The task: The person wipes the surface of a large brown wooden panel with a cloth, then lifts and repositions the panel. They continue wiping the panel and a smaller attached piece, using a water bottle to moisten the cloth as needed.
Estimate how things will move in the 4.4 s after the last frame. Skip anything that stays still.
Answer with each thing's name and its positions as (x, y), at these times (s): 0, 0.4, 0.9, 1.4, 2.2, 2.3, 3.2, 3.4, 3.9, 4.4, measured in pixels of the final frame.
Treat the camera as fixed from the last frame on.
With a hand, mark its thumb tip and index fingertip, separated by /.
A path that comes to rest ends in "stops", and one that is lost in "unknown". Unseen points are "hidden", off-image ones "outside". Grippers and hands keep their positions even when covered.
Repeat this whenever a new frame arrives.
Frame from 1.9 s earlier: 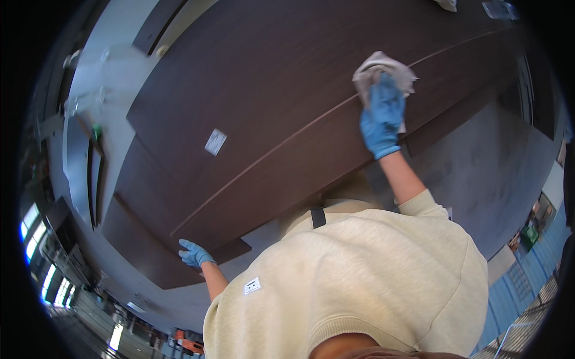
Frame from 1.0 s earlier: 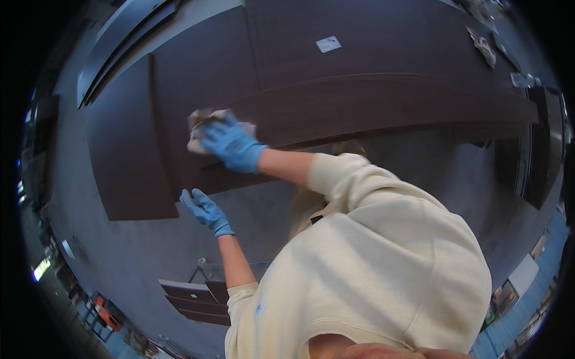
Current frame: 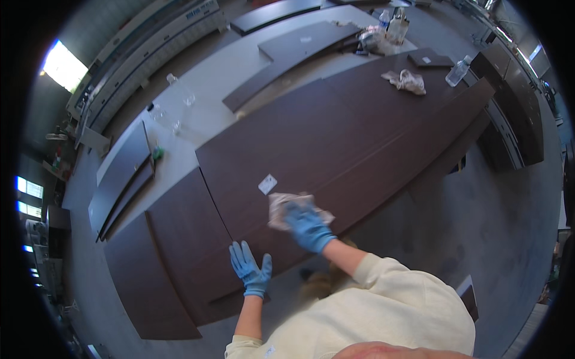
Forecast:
beige wiping cloth: (293, 210) (343, 198) (393, 146) (402, 196) (361, 132) stops
long narrow brown wooden panel: (346, 197) (346, 197) (346, 197) (346, 197) (346, 197) (353, 200) (370, 211) (375, 205) stops
left hand: (267, 256)/(244, 243) (291, 268)/(266, 230) (293, 262)/(277, 228) (325, 238)/(313, 195) (323, 244)/(331, 247) (320, 238)/(328, 237) (335, 237)/(337, 237) (337, 234)/(340, 234) stops
right hand: (296, 225)/(286, 216) (345, 219)/(339, 204) (397, 157)/(400, 150) (417, 195)/(412, 191) (374, 176)/(367, 152) (379, 181)/(368, 155) (320, 210)/(321, 208) (316, 209)/(317, 207) (313, 211)/(317, 210) (309, 217)/(311, 215)

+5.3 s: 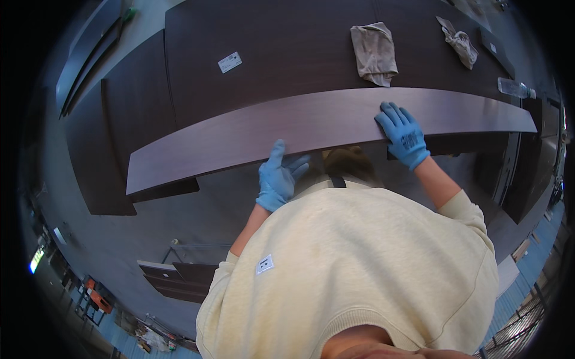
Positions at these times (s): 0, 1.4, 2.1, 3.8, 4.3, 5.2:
beige wiping cloth: (375, 53) (375, 53) (375, 53) (439, 98) (489, 148) (500, 148)
long narrow brown wooden panel: (337, 118) (393, 104) (352, 145) (385, 129) stops
clear plastic bottle with white cap and green band: (515, 88) (515, 88) (515, 88) (515, 88) (515, 88) (504, 159)
left hand: (280, 142)/(289, 142) (283, 100)/(253, 89) (275, 122)/(252, 126) (456, 120)/(467, 95) (511, 96)/(510, 67) (508, 161)/(498, 157)
right hand: (385, 137)/(376, 115) (438, 92)/(449, 88) (403, 117)/(418, 120) (474, 118)/(462, 90) (508, 152)/(508, 147) (519, 162)/(519, 151)

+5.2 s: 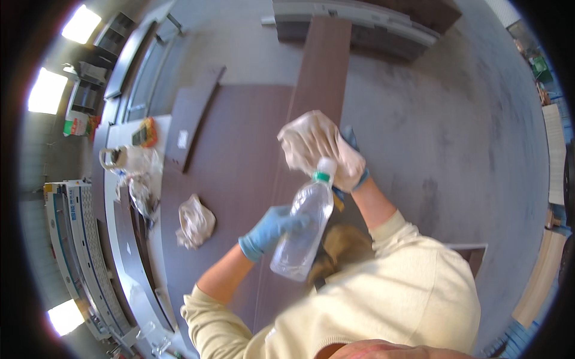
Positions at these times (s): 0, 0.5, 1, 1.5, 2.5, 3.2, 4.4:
beige wiping cloth: (319, 146) (330, 162) (315, 177) (289, 195) (285, 196) (338, 37) (303, 221)
clear plastic bottle with white cap and green band: (304, 224) (311, 235) (309, 250) (201, 207) (200, 224) stops
left hand: (306, 219)/(309, 219) (309, 222)/(317, 230) (312, 245)/(313, 242) (221, 211)/(198, 202) (269, 273)/(254, 274) (265, 287)/(253, 289) (269, 277)/(255, 276)
right hand: (324, 137)/(307, 126) (351, 157)/(325, 141) (328, 190)/(300, 167) (287, 217)/(278, 202) (290, 217)/(269, 203) (330, 48)/(327, 33) (310, 246)/(292, 229)

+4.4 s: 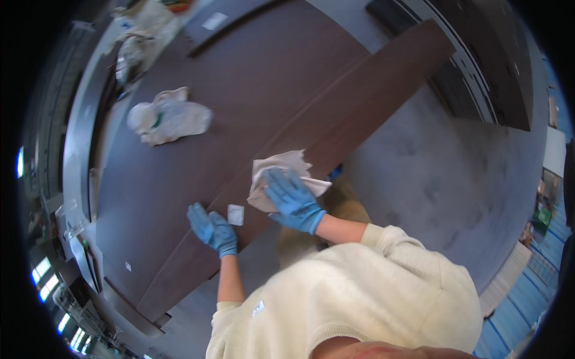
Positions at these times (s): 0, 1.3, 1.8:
beige wiping cloth: (281, 178) (236, 157) (210, 220)
left hand: (213, 214)/(198, 205) (192, 244)/(180, 233) (164, 282)/(155, 283)
right hand: (276, 209)/(269, 181) (226, 177)/(222, 164) (212, 236)/(207, 231)

